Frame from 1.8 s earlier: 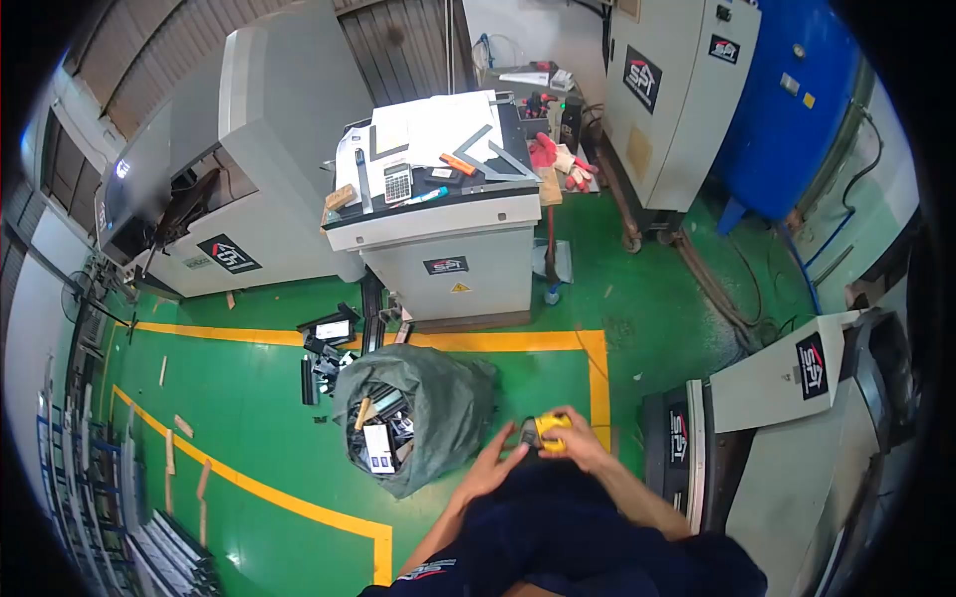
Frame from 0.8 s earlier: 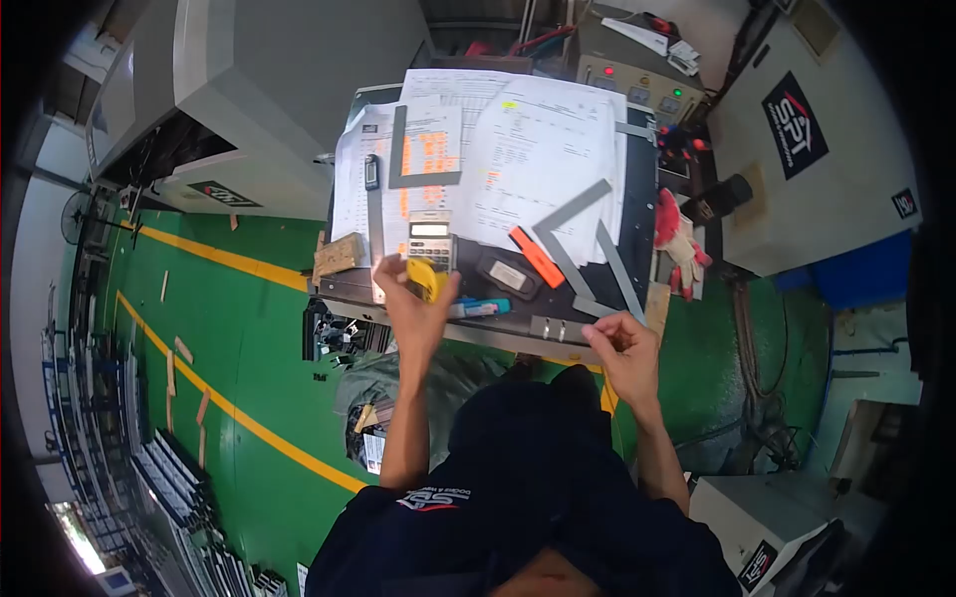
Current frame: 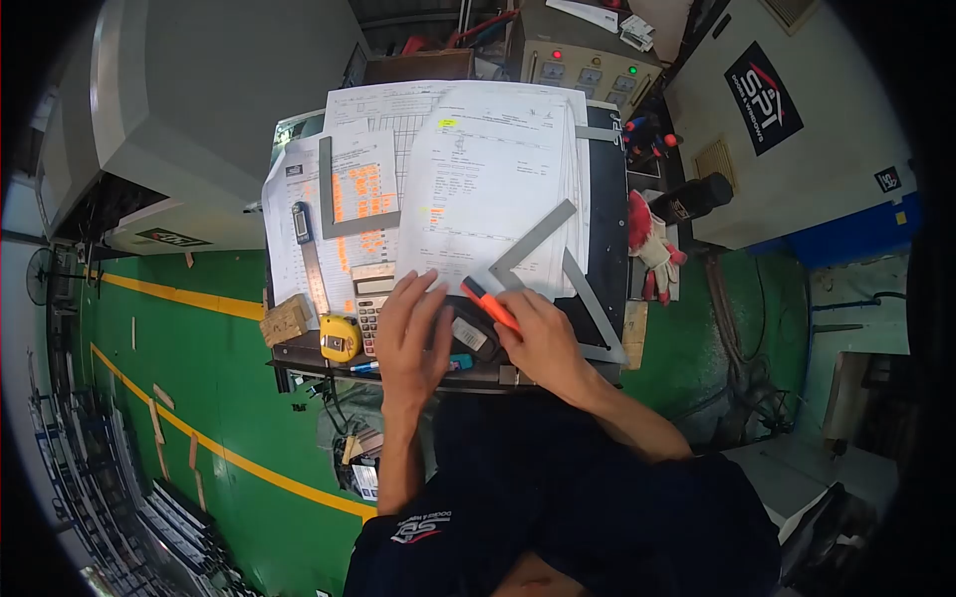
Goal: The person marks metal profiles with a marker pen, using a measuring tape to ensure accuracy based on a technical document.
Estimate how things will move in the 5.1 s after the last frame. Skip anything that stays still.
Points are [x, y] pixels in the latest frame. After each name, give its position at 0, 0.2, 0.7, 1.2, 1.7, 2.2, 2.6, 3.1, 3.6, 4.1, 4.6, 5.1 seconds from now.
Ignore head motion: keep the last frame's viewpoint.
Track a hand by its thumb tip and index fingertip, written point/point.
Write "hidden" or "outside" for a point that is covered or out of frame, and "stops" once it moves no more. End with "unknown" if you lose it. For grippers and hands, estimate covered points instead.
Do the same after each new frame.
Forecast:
orange highlighter: [491, 304] [520, 316] [543, 221] [505, 193] [504, 196] [508, 195] [505, 190] [517, 191] [520, 253] [564, 241] [576, 235] [640, 243]
orange and black highlighter cap: [472, 288] [478, 317] [494, 325] [464, 251] [462, 261] [458, 273] [455, 276] [450, 275] [462, 283] [418, 275] [290, 271] [298, 257]
stapled technical document: [493, 190] [493, 190] [493, 190] [493, 190] [493, 190] [493, 190] [493, 190] [493, 190] [494, 180] [478, 177] [444, 177] [439, 174]
left hand: [450, 314]/[441, 286] [489, 329]/[477, 303] [532, 319]/[509, 350] [474, 242]/[453, 241] [472, 249]/[452, 246] [464, 296]/[448, 259] [460, 292]/[449, 258] [457, 295]/[445, 263] [473, 287]/[467, 263] [436, 239]/[422, 254] [304, 223]/[300, 256] [314, 220]/[316, 239]
right hand: [500, 327]/[502, 304] [518, 318]/[522, 303] [520, 203]/[517, 202] [483, 183]/[497, 181] [483, 184]/[496, 184] [481, 183]/[492, 182] [478, 178]/[487, 177] [488, 179]/[498, 170] [498, 264]/[497, 228] [542, 246]/[547, 209] [551, 237]/[563, 208] [611, 225]/[632, 214]

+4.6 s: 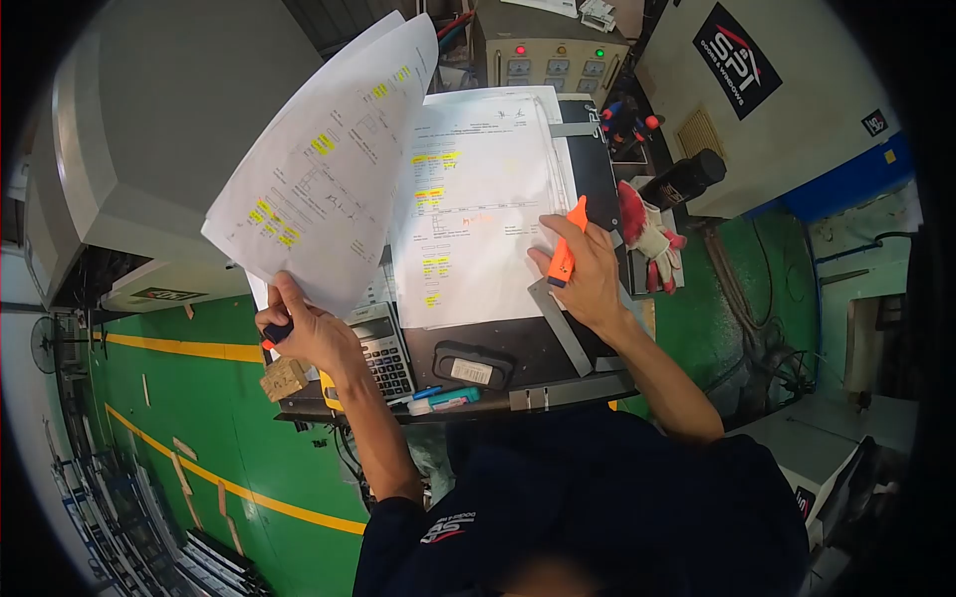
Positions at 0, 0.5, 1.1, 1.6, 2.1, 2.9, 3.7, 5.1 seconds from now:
orange highlighter: [568, 245] [638, 241] [498, 252] [383, 273] [412, 256] [622, 240] [522, 187] [483, 209]
orange and black highlighter cap: [275, 334] [281, 317] [317, 289] [313, 300] [309, 310] [288, 325] [350, 293] [319, 338]
stapled technical document: [418, 206] [413, 203] [445, 179] [404, 188] [405, 186] [390, 199] [465, 196] [425, 199]
left hand: [279, 283]/[282, 316] [290, 276]/[296, 295] [336, 259]/[331, 240] [289, 304]/[320, 251] [325, 280]/[309, 257] [292, 274]/[299, 300] [409, 262]/[365, 287] [359, 277]/[323, 280]
right hand: [542, 254]/[549, 221] [604, 230]/[625, 213] [443, 288]/[474, 225] [352, 317]/[358, 255] [362, 298]/[383, 248] [578, 234]/[614, 208] [446, 203]/[517, 162] [444, 197]/[444, 181]

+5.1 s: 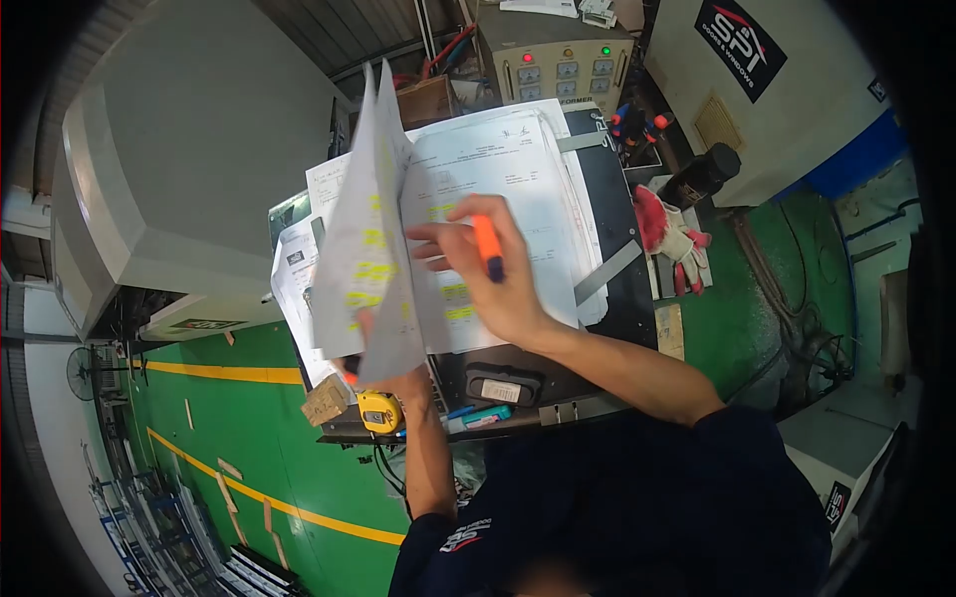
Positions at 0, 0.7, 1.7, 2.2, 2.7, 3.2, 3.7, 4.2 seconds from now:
orange highlighter: [488, 245] [562, 265] [548, 248] [531, 156] [517, 197] [614, 276] [670, 287] [646, 366]
orange and black highlighter cap: [351, 370] [374, 383] [382, 386] [376, 358] [403, 347] [349, 363] stops
stapled technical document: [441, 231] [436, 244] [417, 238] [432, 233] [439, 234] [419, 231] [425, 243] [418, 260]
steel L-shaped square: [584, 290] [584, 290] [584, 290] [584, 290] [584, 290] [565, 301] [602, 299] [617, 393]
left hand: [384, 312]/[351, 316] [375, 319]/[365, 354] [360, 326]/[361, 360] [394, 294]/[368, 331] [454, 310]/[402, 329] [365, 316]/[349, 344] stops
right hand: [449, 239]/[451, 220] [492, 298]/[557, 226] [544, 288]/[530, 235] [480, 167]/[493, 134] [486, 213]/[470, 168] [619, 287]/[595, 282] [649, 318]/[660, 296] [637, 378]/[628, 376]

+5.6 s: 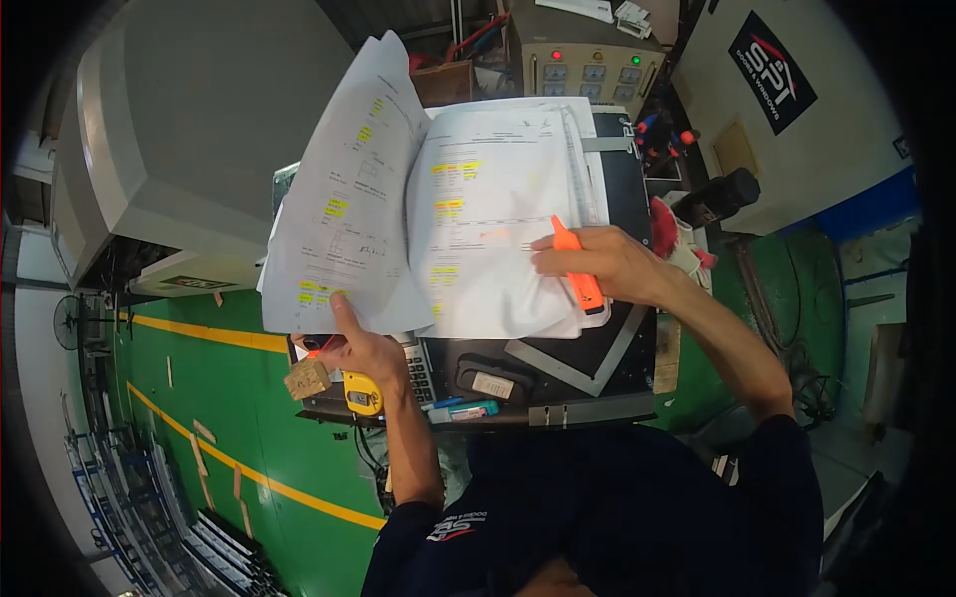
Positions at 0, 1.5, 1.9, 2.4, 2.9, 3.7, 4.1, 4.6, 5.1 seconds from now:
orange highlighter: [577, 269] [591, 228] [533, 251] [585, 225] [603, 252] stops
orange and black highlighter cap: [314, 345] [338, 338] [364, 362] [340, 336] [311, 353] [307, 347] stops
stapled technical document: [420, 212] [427, 211] [453, 215] [461, 213] [425, 215] [426, 212] stops
left hand: [338, 297]/[303, 304] [352, 290]/[320, 286] [397, 306]/[346, 307] [377, 279]/[340, 303] [331, 305]/[302, 302] [329, 303]/[303, 306] [324, 308]/[300, 315] stops
right hand: [567, 284]/[544, 266] [570, 217]/[588, 203] [468, 266]/[518, 230] [535, 226]/[574, 206] [567, 250]/[596, 234] [570, 249]/[593, 232] [571, 249]/[592, 233] [572, 249]/[592, 224] [573, 251]/[587, 226]

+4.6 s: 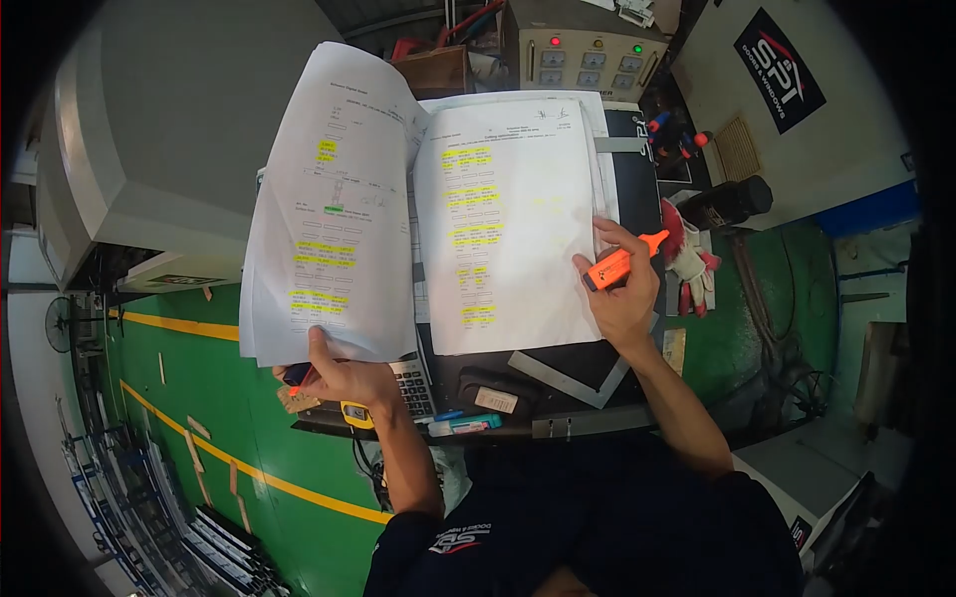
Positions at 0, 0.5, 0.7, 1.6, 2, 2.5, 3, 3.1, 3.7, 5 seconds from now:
orange highlighter: [620, 263] [616, 264] [612, 266] [583, 270] [543, 295] [526, 288] [530, 290] [532, 291] [550, 297] [562, 311]
right hand: [582, 261]/[606, 236] [583, 262]/[601, 239] [586, 264]/[596, 242] [558, 273]/[569, 247] [544, 298]/[525, 281] [542, 292]/[510, 282] [542, 292]/[512, 281] [539, 294]/[513, 282] [544, 298]/[530, 290] [537, 334]/[538, 305]

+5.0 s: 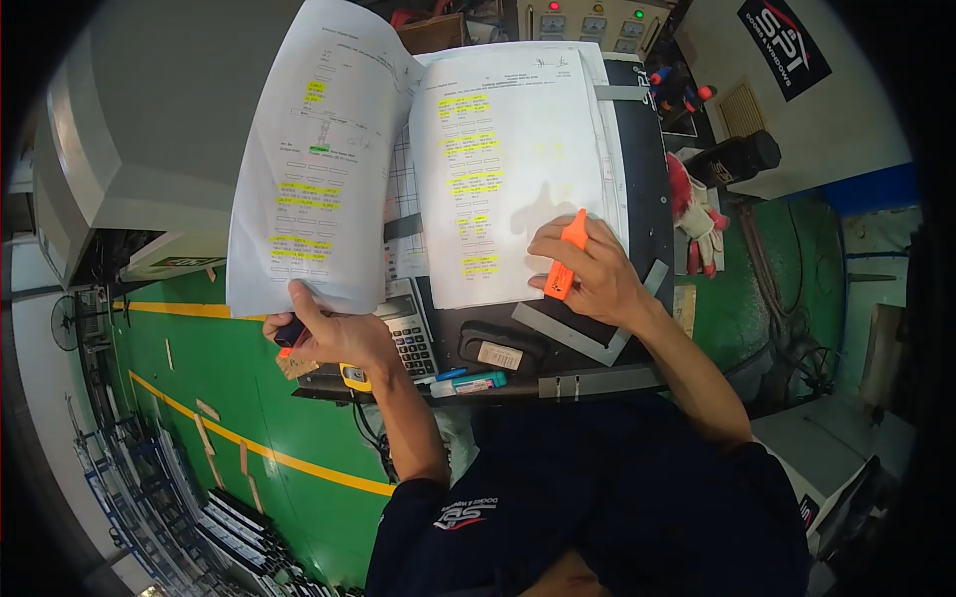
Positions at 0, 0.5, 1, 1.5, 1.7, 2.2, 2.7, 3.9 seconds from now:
orange highlighter: [566, 258] [565, 258] [566, 258] [565, 258] [566, 258] [566, 257] [566, 259] [679, 294]
orange and black highlighter cap: [290, 337] [286, 337] [284, 340] [283, 339] [284, 339] [285, 339] [285, 341] [531, 324]
stapled technical document: [418, 170] [402, 181] [400, 182] [402, 179] [404, 177] [407, 173] [409, 175] [508, 180]
left hand: [295, 285]/[287, 311] [289, 294]/[283, 310] [287, 295]/[282, 313] [286, 294]/[281, 314] [288, 293]/[283, 316] [287, 294]/[284, 311] [290, 294]/[284, 317] [527, 310]/[529, 298]
right hand: [541, 283]/[541, 251] [539, 282]/[536, 247] [538, 281]/[537, 248] [539, 282]/[539, 249] [539, 282]/[539, 248] [539, 281]/[540, 249] [543, 282]/[542, 251] [640, 295]/[672, 282]

